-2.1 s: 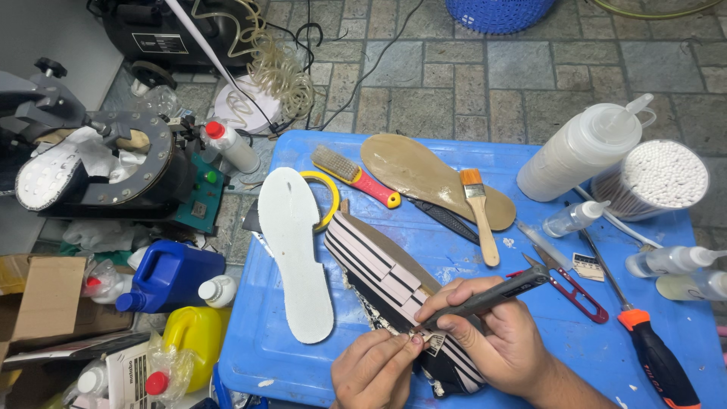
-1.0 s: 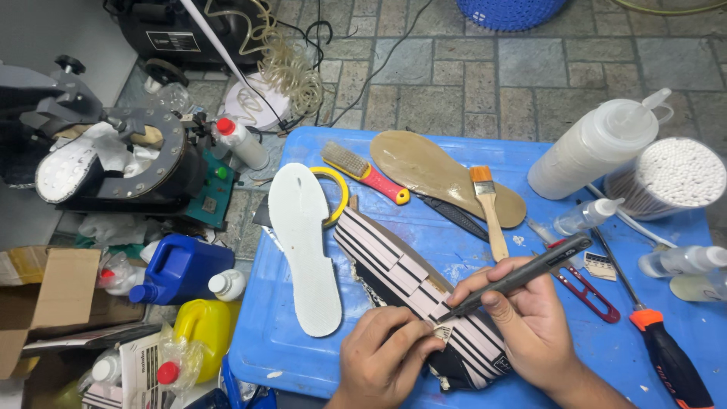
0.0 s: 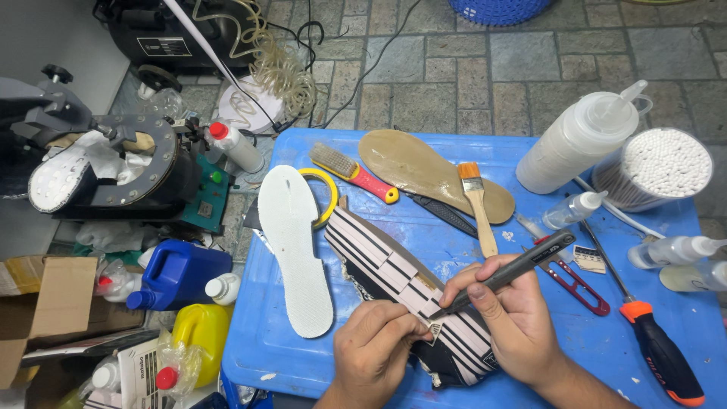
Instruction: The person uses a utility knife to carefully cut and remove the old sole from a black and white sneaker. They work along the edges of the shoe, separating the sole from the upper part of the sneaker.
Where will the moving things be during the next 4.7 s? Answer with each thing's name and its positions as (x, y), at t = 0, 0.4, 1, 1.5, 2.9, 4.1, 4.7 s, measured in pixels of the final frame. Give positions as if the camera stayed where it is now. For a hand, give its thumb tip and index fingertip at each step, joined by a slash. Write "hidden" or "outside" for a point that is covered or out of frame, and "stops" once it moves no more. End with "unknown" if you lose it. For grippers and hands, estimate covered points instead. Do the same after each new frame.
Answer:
gray utility knife: (503, 276) (507, 277) (516, 279) (516, 282) (502, 282) (531, 283) (512, 287)
left hand: (425, 330)/(420, 325) (422, 330)/(419, 327) (427, 334)/(423, 316) (428, 331)/(421, 322) (421, 335)/(417, 328) (424, 339)/(430, 315) (424, 333)/(422, 327)
right hand: (476, 290)/(482, 276) (479, 289)/(486, 275) (485, 294)/(496, 276) (483, 294)/(495, 280) (470, 302)/(483, 282) (498, 288)/(513, 276) (476, 300)/(492, 282)

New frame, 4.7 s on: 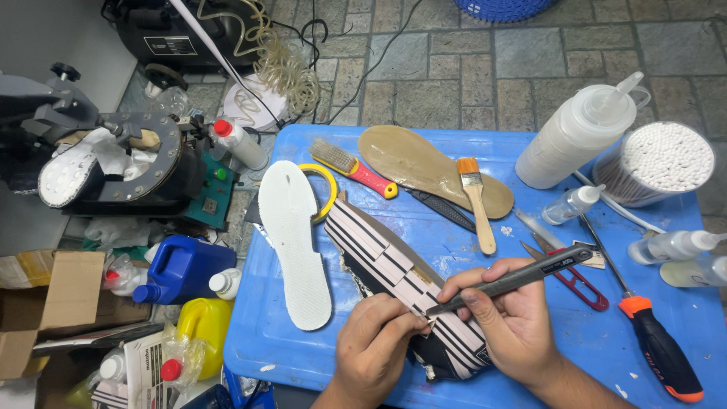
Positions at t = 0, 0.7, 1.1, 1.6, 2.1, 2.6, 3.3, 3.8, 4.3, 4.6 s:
gray utility knife: (510, 282) (506, 287) (509, 287) (520, 293) (517, 294) (515, 299) (521, 308) stops
right hand: (474, 295)/(490, 277) (464, 302)/(478, 286) (470, 300)/(486, 286) (477, 296)/(502, 285) (475, 299)/(497, 287) (476, 303)/(494, 291) (476, 311)/(493, 299) (475, 312)/(492, 304) (480, 312)/(498, 302) (473, 313)/(495, 302)

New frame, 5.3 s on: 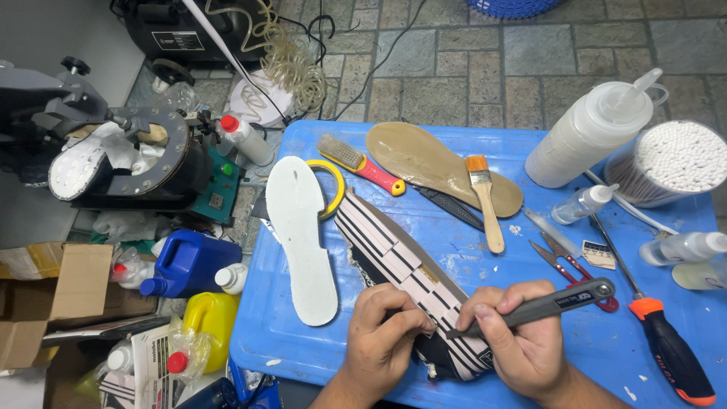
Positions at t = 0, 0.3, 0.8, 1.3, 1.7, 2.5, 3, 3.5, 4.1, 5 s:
gray utility knife: (532, 310) (537, 313) (531, 315) (560, 306) (565, 330) (521, 284) (517, 328) (503, 320) (511, 333) (519, 342)
black sneaker with striped sole: (411, 289) (411, 288) (411, 287) (412, 286) (414, 289) (413, 272) (409, 263) stops
small black and white triangular patch: hidden hidden hidden hidden (418, 317) (418, 303) stops
left hand: (426, 325)/(426, 324) (424, 326)/(426, 326) (421, 328)/(425, 327) (443, 333)/(428, 320) (436, 318)/(405, 332) (427, 298)/(429, 322) (423, 302)/(428, 319) (422, 303)/(426, 320) (422, 307)/(426, 322) (419, 305)/(420, 324)
right hand: (486, 312)/(506, 302) (487, 311)/(512, 301) (482, 315)/(504, 305) (512, 300)/(540, 291) (512, 312)/(546, 294) (511, 281)/(492, 268) (494, 317)/(482, 305) (470, 310)/(461, 298) (479, 320)/(470, 310) (489, 324)/(478, 316)

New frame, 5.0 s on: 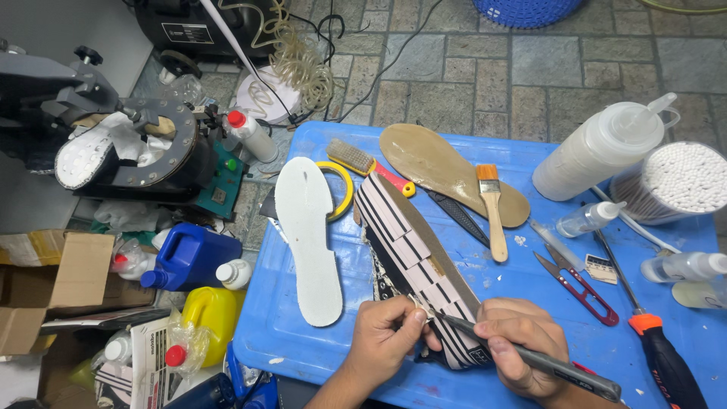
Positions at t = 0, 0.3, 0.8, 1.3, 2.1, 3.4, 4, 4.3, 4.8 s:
gray utility knife: (524, 353) (532, 353) (516, 348) (527, 355) (524, 357) (518, 341) (510, 354) (521, 365) (501, 362)
left hand: (423, 312)/(424, 331) (422, 312)/(422, 331) (423, 313)/(423, 331) (421, 313)/(416, 333) (418, 311)/(415, 331) (424, 307)/(428, 328) (416, 307)/(411, 336) stops
right hand: (494, 334)/(483, 326) (505, 337)/(492, 326) (486, 329)/(476, 320) (500, 335)/(488, 326) (500, 338)/(487, 328) (479, 322)/(481, 312) (470, 330)/(472, 323) (480, 336)/(480, 331) (464, 335)/(466, 329)

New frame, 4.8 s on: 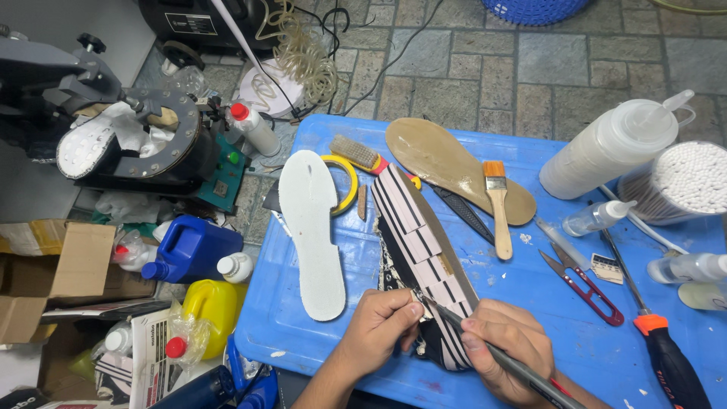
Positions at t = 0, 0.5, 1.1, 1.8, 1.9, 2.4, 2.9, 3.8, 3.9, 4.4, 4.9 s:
gray utility knife: (504, 359) (508, 366) (504, 363) (497, 359) (501, 360) (494, 354) (494, 358) (501, 352) (499, 352) (492, 357) (488, 357)
left hand: (416, 304)/(410, 331) (416, 304)/(412, 327) (415, 305)/(407, 326) (414, 306)/(412, 327) (413, 306)/(410, 327) (412, 306)/(408, 333) (411, 309)/(407, 333) (418, 289)/(411, 320) (414, 290)/(410, 322) (408, 295)/(408, 326) (406, 295)/(402, 327)
right hand: (467, 331)/(470, 325) (484, 344)/(485, 335) (484, 348)/(485, 337) (467, 333)/(468, 326) (470, 335)/(471, 331) (458, 332)/(466, 321) (466, 336)/(466, 329) (470, 329)/(480, 308) (465, 328)/(471, 309) (455, 328)/(457, 314) (456, 331)/(456, 319)

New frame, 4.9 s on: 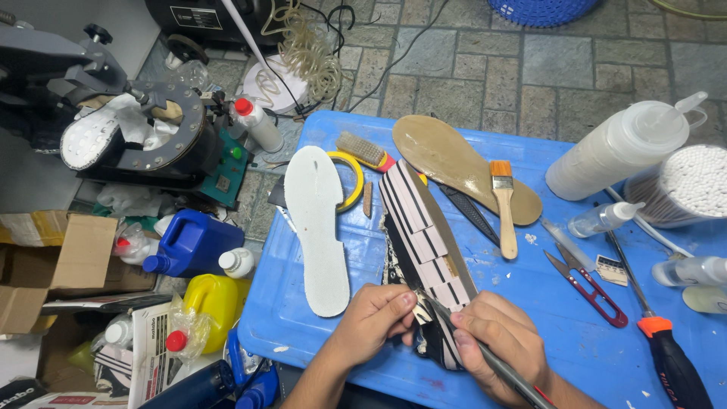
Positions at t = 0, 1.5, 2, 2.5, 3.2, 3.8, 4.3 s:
gray utility knife: (492, 357) (486, 357) (487, 358) (499, 363) (507, 365) (510, 367) (537, 363)
small black and white triangular patch: (421, 311) (417, 313) (417, 318) (416, 316) (413, 316) (414, 322) (412, 330)
left hand: (409, 294)/(405, 325) (406, 298)/(398, 326) (405, 304)/(399, 331) (408, 306)/(403, 330) (399, 304)/(402, 330) (405, 313)/(414, 335) (404, 321)/(387, 339)
right hand: (459, 330)/(460, 318) (460, 342)/(460, 324) (456, 333)/(455, 323) (468, 337)/(466, 327) (481, 337)/(475, 330) (477, 339)/(471, 328) (509, 335)/(498, 323)

